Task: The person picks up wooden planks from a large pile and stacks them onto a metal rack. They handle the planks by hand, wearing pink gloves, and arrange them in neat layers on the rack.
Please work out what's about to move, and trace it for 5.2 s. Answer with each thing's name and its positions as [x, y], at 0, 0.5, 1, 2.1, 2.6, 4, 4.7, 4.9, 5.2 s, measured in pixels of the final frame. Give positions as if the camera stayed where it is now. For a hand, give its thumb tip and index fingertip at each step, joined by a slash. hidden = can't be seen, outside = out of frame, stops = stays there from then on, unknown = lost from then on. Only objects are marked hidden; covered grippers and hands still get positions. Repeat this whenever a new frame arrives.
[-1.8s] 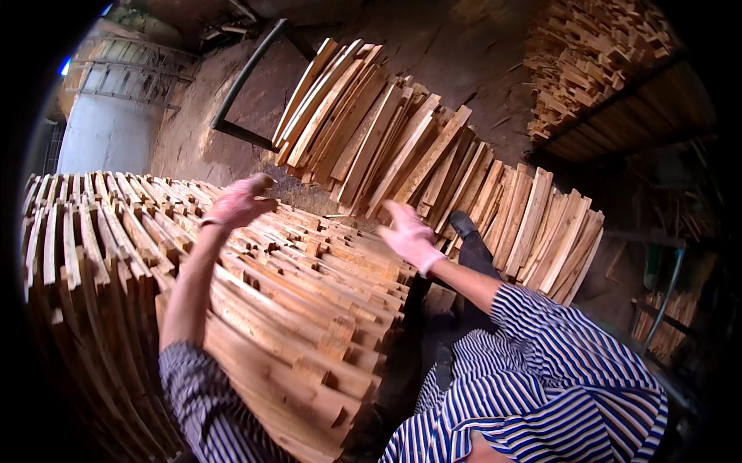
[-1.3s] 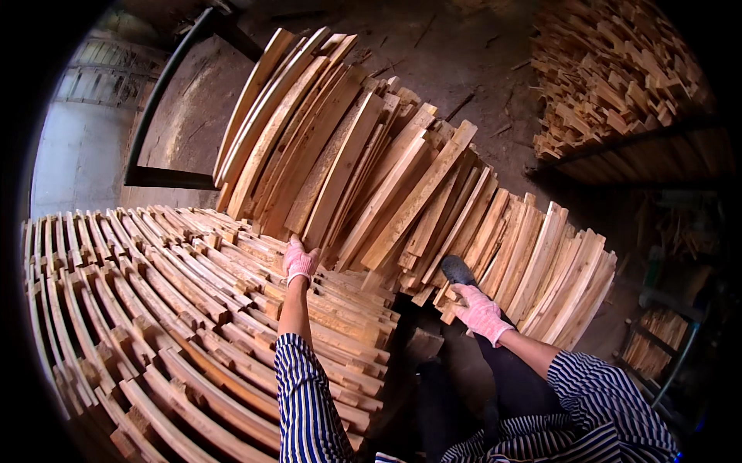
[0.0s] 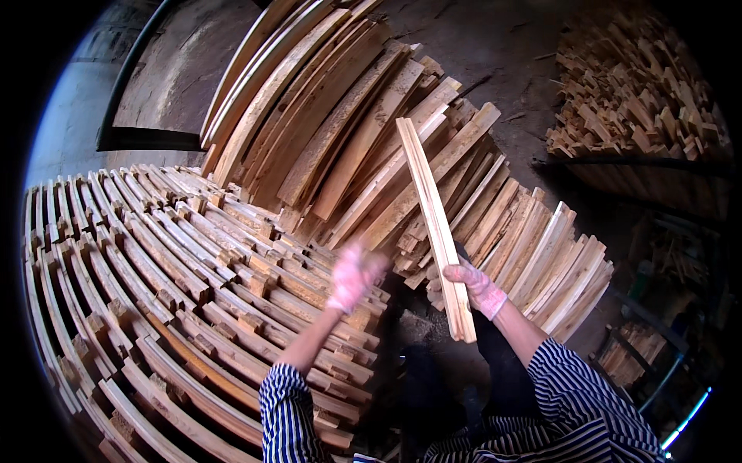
small bundle of narrow wooden slats: [436, 229] [463, 236] [461, 229] hidden hidden outside outside outside hidden
small bundle of flat wooden slats: hidden [374, 121] [428, 229] hidden hidden outside outside stops
left hand: [380, 263]/[371, 236] [341, 208]/[333, 182] [481, 312]/[451, 271] unknown
right hand: [445, 273]/[433, 258] [479, 295]/[465, 268] [468, 281]/[451, 250] unknown

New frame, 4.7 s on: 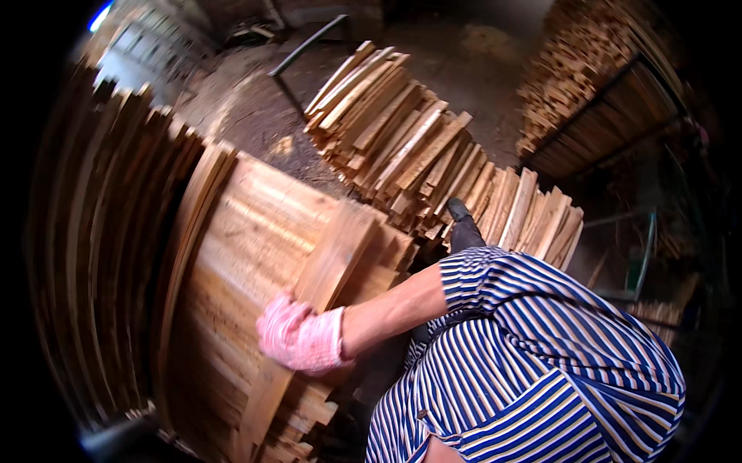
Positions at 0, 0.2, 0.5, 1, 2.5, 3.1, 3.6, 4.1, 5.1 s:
bundle of pale wooden planks: hidden hidden hidden hidden [468, 157] [452, 158] [462, 161] [453, 165] [461, 162]
left hand: outside/[226, 457] [210, 429]/[194, 420] [143, 265]/[136, 240] [418, 168]/[413, 154] [439, 171]/[421, 161] [456, 184]/[445, 176] [404, 173]/[398, 161] [418, 148]/[401, 133] [432, 160]/[426, 162]
right hand: [291, 332]/[286, 314] [282, 338]/[278, 324] [320, 244]/[286, 212] [477, 194]/[477, 194] [465, 168]/[477, 163] [449, 164]/[448, 168] [461, 169]/[458, 174] stops

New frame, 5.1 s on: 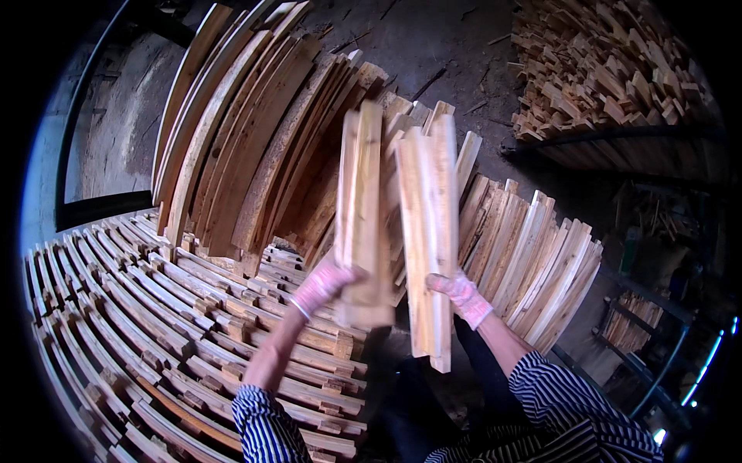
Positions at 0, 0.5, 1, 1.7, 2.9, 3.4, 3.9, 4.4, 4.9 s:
bundle of pale wooden planks: [429, 241] [434, 300] [417, 313] hidden outside hidden hidden hidden hidden
bundle of rough brown wooden planks: hidden hidden hidden hidden hidden hidden [227, 139] [242, 133] [323, 152]
left hand: [369, 275]/[362, 254] [421, 332]/[420, 314] [406, 304]/[407, 298] unknown
right hand: [429, 278]/[425, 265] [461, 322]/[448, 307] [425, 309]/[417, 300] unknown

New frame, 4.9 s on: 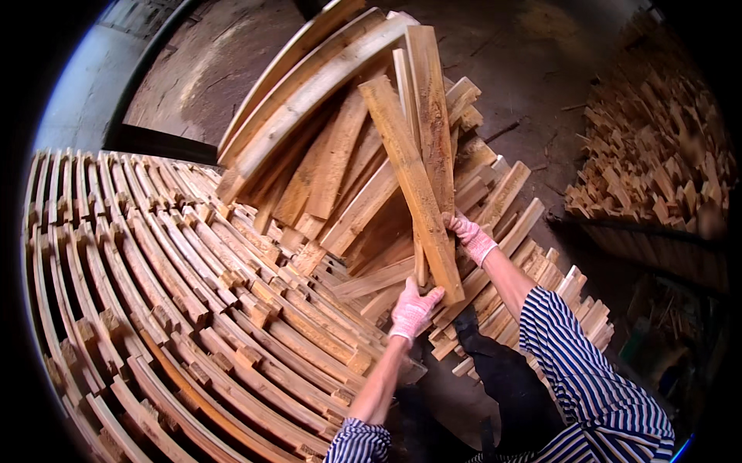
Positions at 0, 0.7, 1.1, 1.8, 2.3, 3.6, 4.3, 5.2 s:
bundle of rough brown wooden planks: [417, 174] [433, 229] [497, 301] [476, 312] [432, 460] outside stops
bundle of long wooden planks: hidden hidden hidden hidden hidden hidden [363, 122] [437, 201]
left hand: [441, 282]/[410, 270] [434, 246]/[425, 241] [500, 316]/[482, 300] [460, 286]/[478, 286] outside/[423, 450] unknown
right hand: [441, 212]/[439, 201] [446, 271]/[433, 259] [515, 330]/[511, 306] [481, 278]/[472, 286] outside unknown

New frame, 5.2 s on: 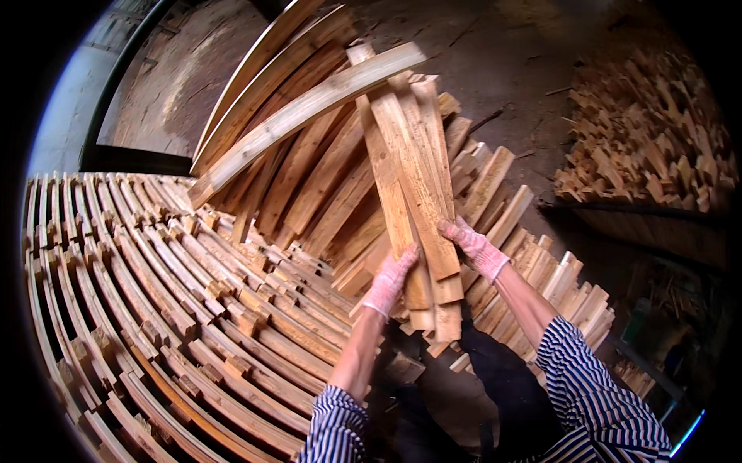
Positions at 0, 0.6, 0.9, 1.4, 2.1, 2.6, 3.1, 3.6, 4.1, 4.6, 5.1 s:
bundle of long wooden planks: [415, 197] [531, 332] [553, 381] [484, 333] outside hidden hidden hidden hidden outside hidden
left hand: [414, 246]/[414, 241] [539, 341]/[533, 324] [523, 383]/[538, 356] [444, 309]/[472, 300] outside unknown
right hand: [442, 225]/[440, 214] [574, 368]/[546, 348] [593, 390]/[577, 351] [477, 295]/[470, 276] unknown

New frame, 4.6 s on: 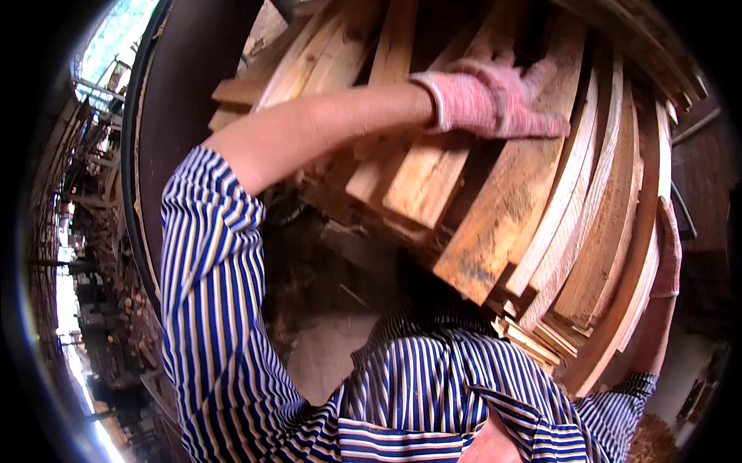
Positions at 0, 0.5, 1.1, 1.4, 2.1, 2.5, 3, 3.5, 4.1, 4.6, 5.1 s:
bundle of long wooden planks: [597, 203] [595, 182] [594, 168] stops
wide pale plank with a knot: hidden [348, 79] [318, 51] [333, 51] [279, 60] [273, 60] [263, 55] [282, 51] [285, 54] [294, 54] [293, 52]
narrow brown wooden plank: hidden [394, 63] [394, 63] [368, 58] [330, 54] [333, 72] [330, 72] [321, 69] [271, 53] stops
yellowish wooden plank: hidden hidden hidden [377, 52] [374, 62] [374, 62] [374, 62] [374, 62] [407, 77] [312, 58] [318, 62]
reddish plank with dark knots: hidden hidden hidden hidden [393, 32] [393, 32] [393, 32] [393, 32] [393, 32] [393, 32] [392, 60]
left hand: [567, 136]/[533, 62] [460, 5]/outside [338, 20]/[349, 32] [356, 12]/[366, 20] [314, 22]/[303, 18] [307, 25]/[300, 25] [296, 32]/[293, 31] [307, 15]/[312, 19] stops
right hand: [665, 208]/[652, 201] [666, 213]/[664, 196] [653, 208]/[660, 198] [624, 92]/[643, 52] [308, 58]/[342, 31] [313, 71]/[353, 39] [310, 72]/[348, 40] [307, 69]/[339, 41] [383, 46]/[405, 21] [298, 18]/[320, 10] [397, 29]/[430, 7]

